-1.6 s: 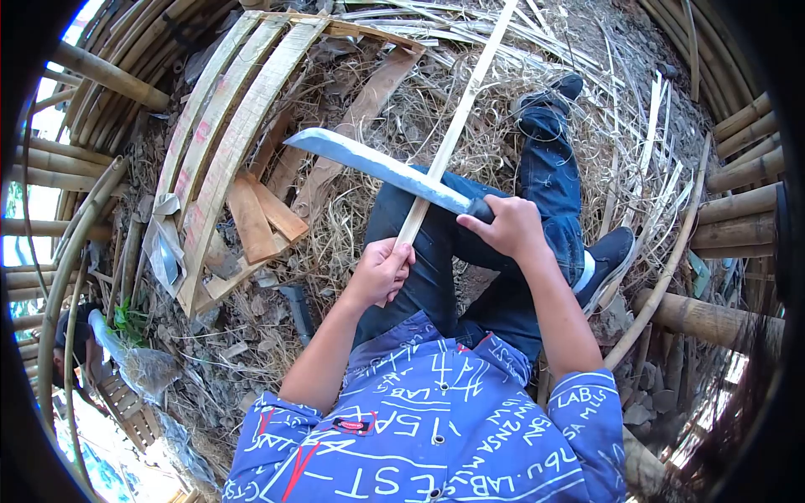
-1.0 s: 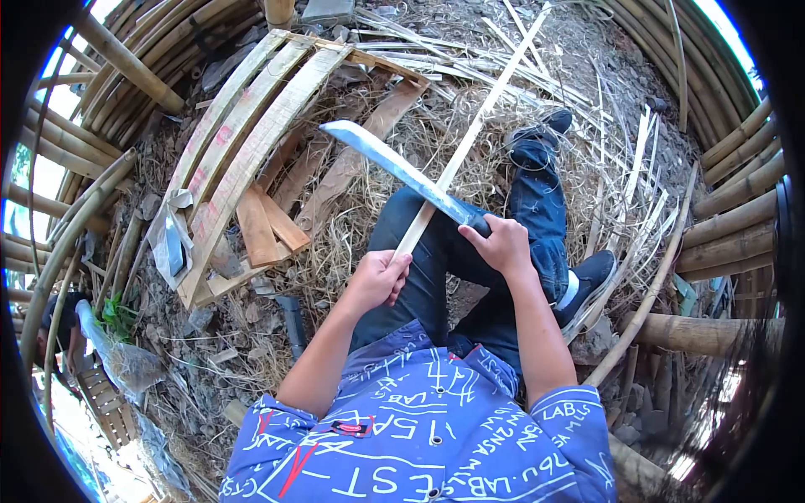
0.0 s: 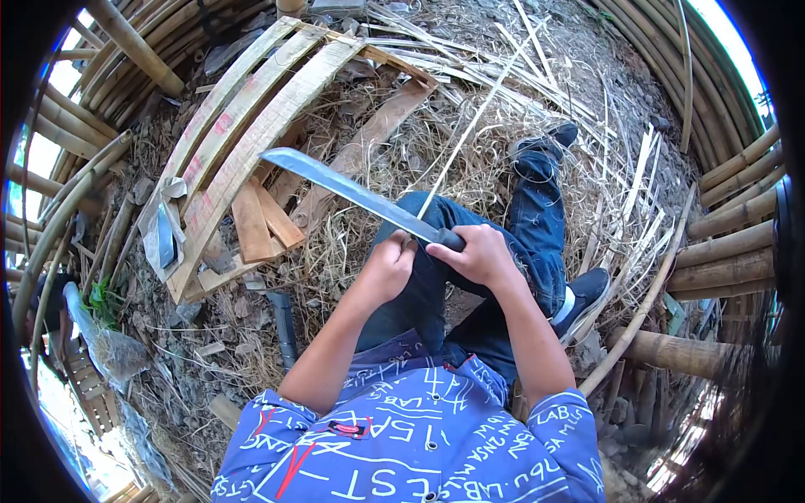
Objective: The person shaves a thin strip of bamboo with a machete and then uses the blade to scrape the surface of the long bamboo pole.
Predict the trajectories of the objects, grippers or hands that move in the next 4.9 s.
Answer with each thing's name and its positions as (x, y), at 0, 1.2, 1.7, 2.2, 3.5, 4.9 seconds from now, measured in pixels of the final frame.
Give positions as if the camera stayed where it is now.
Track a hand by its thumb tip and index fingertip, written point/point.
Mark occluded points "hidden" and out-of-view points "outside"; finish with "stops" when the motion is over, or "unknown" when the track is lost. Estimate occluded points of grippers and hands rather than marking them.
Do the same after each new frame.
machete with black handle: (371, 200) (400, 164) (431, 136) (431, 133) (407, 187) (437, 159)
long thin bamboo strip: (473, 123) (460, 138) (461, 137) (460, 138) (472, 150) (490, 142)
left hand: (410, 238)/(411, 240) (407, 239)/(402, 244) (403, 245)/(398, 252) (397, 254)/(392, 262) (387, 272)/(379, 286) (388, 256)/(378, 262)
right hand: (431, 243)/(460, 246) (448, 202)/(483, 213) (472, 178)/(503, 190) (479, 170)/(510, 175) (473, 204)/(500, 197) (485, 198)/(520, 199)

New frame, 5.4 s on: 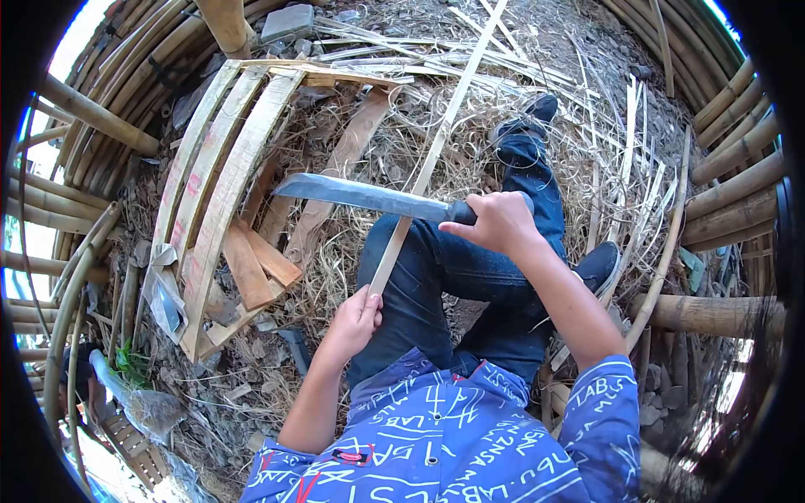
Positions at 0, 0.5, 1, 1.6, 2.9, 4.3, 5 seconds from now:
machete with black handle: (384, 200) (392, 206) (479, 88) (400, 195) (511, 126) (536, 146) (627, 126)
long thin bamboo strip: (440, 138) (452, 143) (470, 147) (470, 143) (476, 193) (484, 184) (482, 214)
left hand: (376, 291)/(378, 305) (378, 295)/(375, 299) (376, 297)/(370, 306) (368, 312)/(367, 323) (324, 353)/(324, 357) (331, 365)/(324, 381) (324, 359)/(316, 366)
right hand: (443, 226)/(483, 215) (463, 213)/(498, 198) (524, 138)/(552, 156) (467, 223)/(507, 214) (560, 175)/(579, 183) (570, 207)/(585, 220) (638, 148)/(614, 177)

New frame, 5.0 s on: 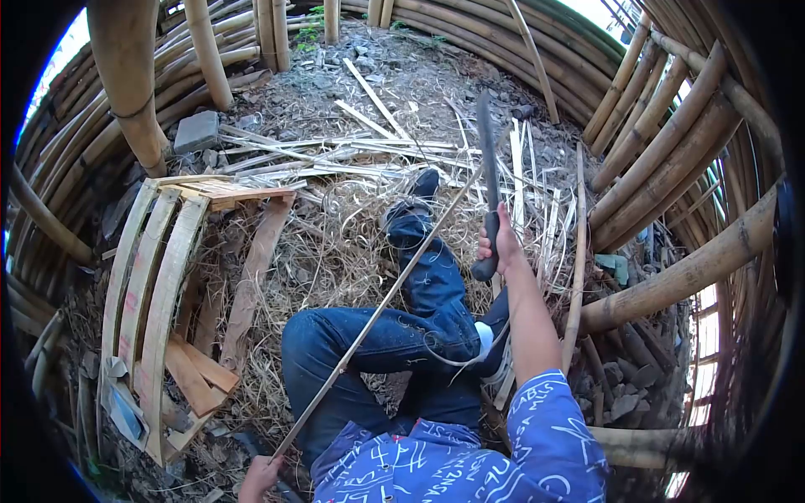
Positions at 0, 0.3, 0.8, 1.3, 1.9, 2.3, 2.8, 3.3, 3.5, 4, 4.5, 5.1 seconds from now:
machete with black handle: (491, 182) (477, 202) (488, 148) (461, 193) (491, 257) (508, 270) (445, 233) (495, 199) (492, 207) (404, 270) (354, 261) (342, 270)
long thin bamboo strip: (390, 294) (378, 284) (386, 293) (383, 292) (368, 284) (298, 244) (338, 258) (373, 302) (373, 292) (366, 257) (370, 261) (384, 281)
left hand: (281, 454)/(277, 461) (287, 456)/(284, 467) (280, 455)/(277, 472) (283, 454)/(282, 471) (287, 439)/(287, 457) (268, 418)/(277, 436) (270, 426)/(272, 438) (267, 445)/(268, 457) (270, 443)/(267, 458) (300, 425)/(303, 446) (301, 416)/(298, 425) (299, 423)/(289, 435)
right hand: (505, 198)/(488, 231) (473, 225)/(472, 257) (507, 188)/(523, 204) (480, 206)/(455, 232) (497, 289)/(470, 313) (505, 302)/(473, 323) (458, 263)/(438, 295) (489, 215)/(479, 246) (486, 233)/(476, 263) (412, 290)/(416, 317) (383, 304)/(401, 319) (380, 317)/(400, 328)

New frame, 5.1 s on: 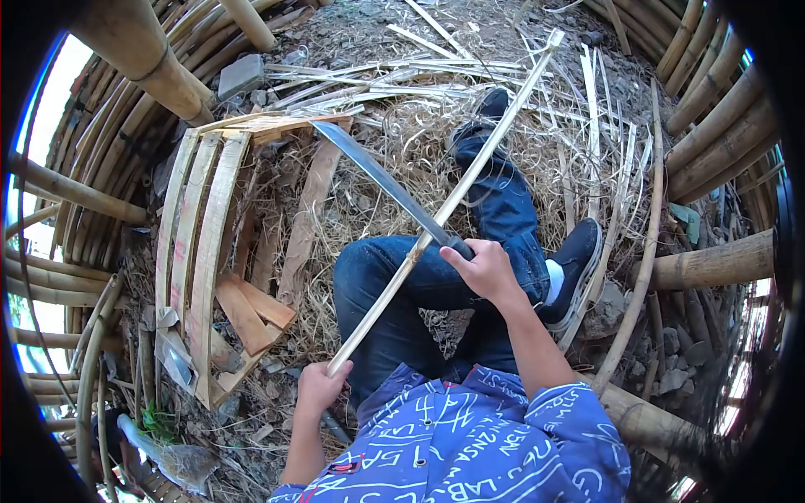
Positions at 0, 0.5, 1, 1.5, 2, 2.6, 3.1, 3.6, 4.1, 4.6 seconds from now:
machete with black handle: (400, 195) (390, 209) (380, 225) (516, 151) (395, 208) (403, 204) (434, 181) (560, 128) (401, 233) (472, 153)
long thin bamboo strip: (449, 207) (441, 214) (441, 214) (452, 230) (436, 207) (439, 210) (441, 219) (469, 234) (455, 225) (458, 240)
left hand: (349, 363)/(338, 375) (337, 362)/(329, 368) (341, 361)/(335, 369) (338, 359)/(326, 365) (347, 363)/(340, 371) (348, 361)/(341, 370) (346, 361)/(340, 369) (335, 383)/(322, 385) (344, 385)/(333, 389) (337, 393)/(326, 396)
right hand: (442, 248)/(464, 262) (435, 259)/(459, 269) (440, 260)/(468, 255) (533, 191)/(548, 210) (453, 247)/(482, 245) (466, 233)/(500, 224) (493, 214)/(523, 208) (581, 177)/(593, 196) (466, 258)/(499, 248) (525, 190)/(549, 192)

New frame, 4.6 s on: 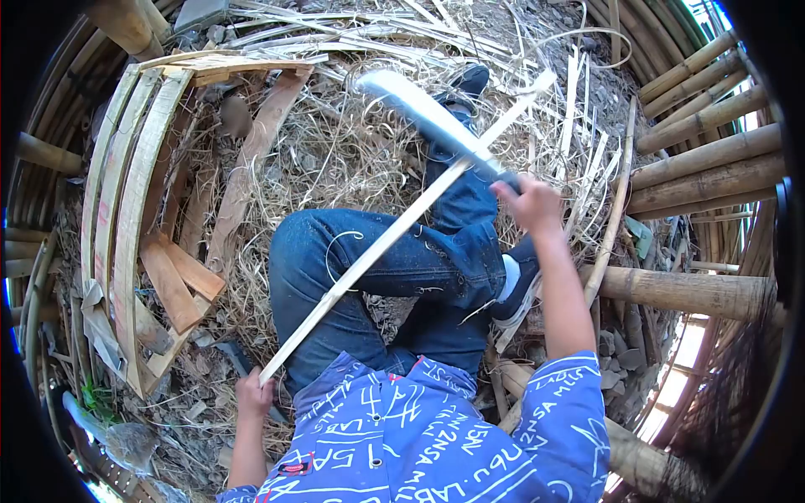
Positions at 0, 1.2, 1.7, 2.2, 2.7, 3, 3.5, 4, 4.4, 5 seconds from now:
machete with black handle: (447, 130) (377, 225) (406, 195) (572, 166) (383, 215) (373, 212) (398, 183) (485, 135) (525, 124) (519, 110)
long thin bamboo strip: (409, 218) (427, 224) (419, 232) (445, 248) (404, 211) (401, 207) (399, 221) (412, 232) (424, 233) (418, 230)
left hand: (272, 378)/(260, 380) (288, 389)/(274, 391) (291, 387)/(277, 388) (283, 391)/(265, 389) (305, 390)/(289, 401) stops
right hand: (500, 181)/(522, 187) (442, 273)/(477, 268) (469, 238)/(502, 235) (566, 208)/(560, 231) (439, 266)/(466, 267) (435, 257)/(466, 251) (458, 222)/(490, 217) (520, 177)/(541, 188) (552, 158)/(573, 174) (544, 147)/(564, 165)

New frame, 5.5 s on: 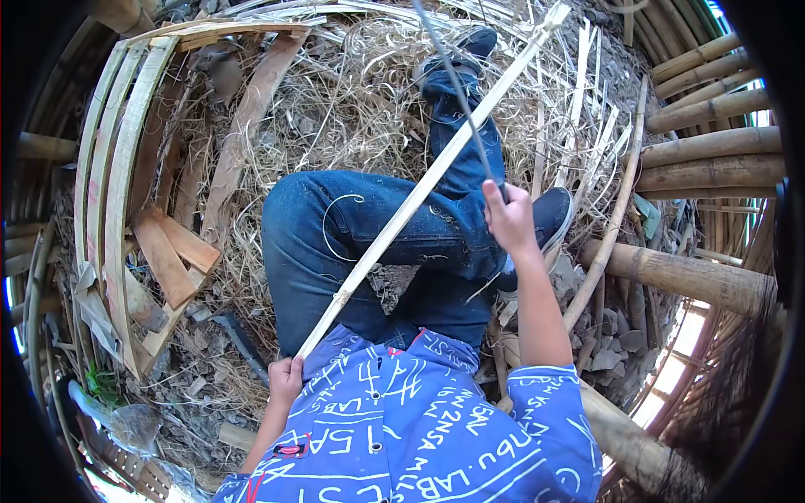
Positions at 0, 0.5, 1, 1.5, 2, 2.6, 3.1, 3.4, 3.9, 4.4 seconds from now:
machete with black handle: (468, 113) (371, 187) (487, 125) (573, 98) (402, 139) (355, 183) (486, 91) (522, 95) (511, 52) (549, 75)
long thin bamboo strip: (428, 182) (418, 194) (424, 221) (444, 211) (423, 196) (380, 184) (400, 185) (412, 201) (409, 176) (418, 183)
left hand: (300, 353)/(293, 370) (302, 352)/(292, 370) (305, 354)/(290, 371) (305, 359)/(287, 374) (301, 371)/(297, 373) (302, 360)/(298, 362) (300, 361)/(297, 360) (300, 363)/(297, 359) (292, 361)/(291, 366) (286, 367)/(285, 380)
right hand: (483, 179)/(489, 208) (431, 229)/(472, 225) (517, 164)/(539, 177) (575, 140)/(577, 167) (453, 210)/(470, 224) (426, 226)/(464, 220) (513, 147)/(530, 160) (539, 138)/(551, 154) (546, 105)/(570, 122) (552, 102)/(548, 135)

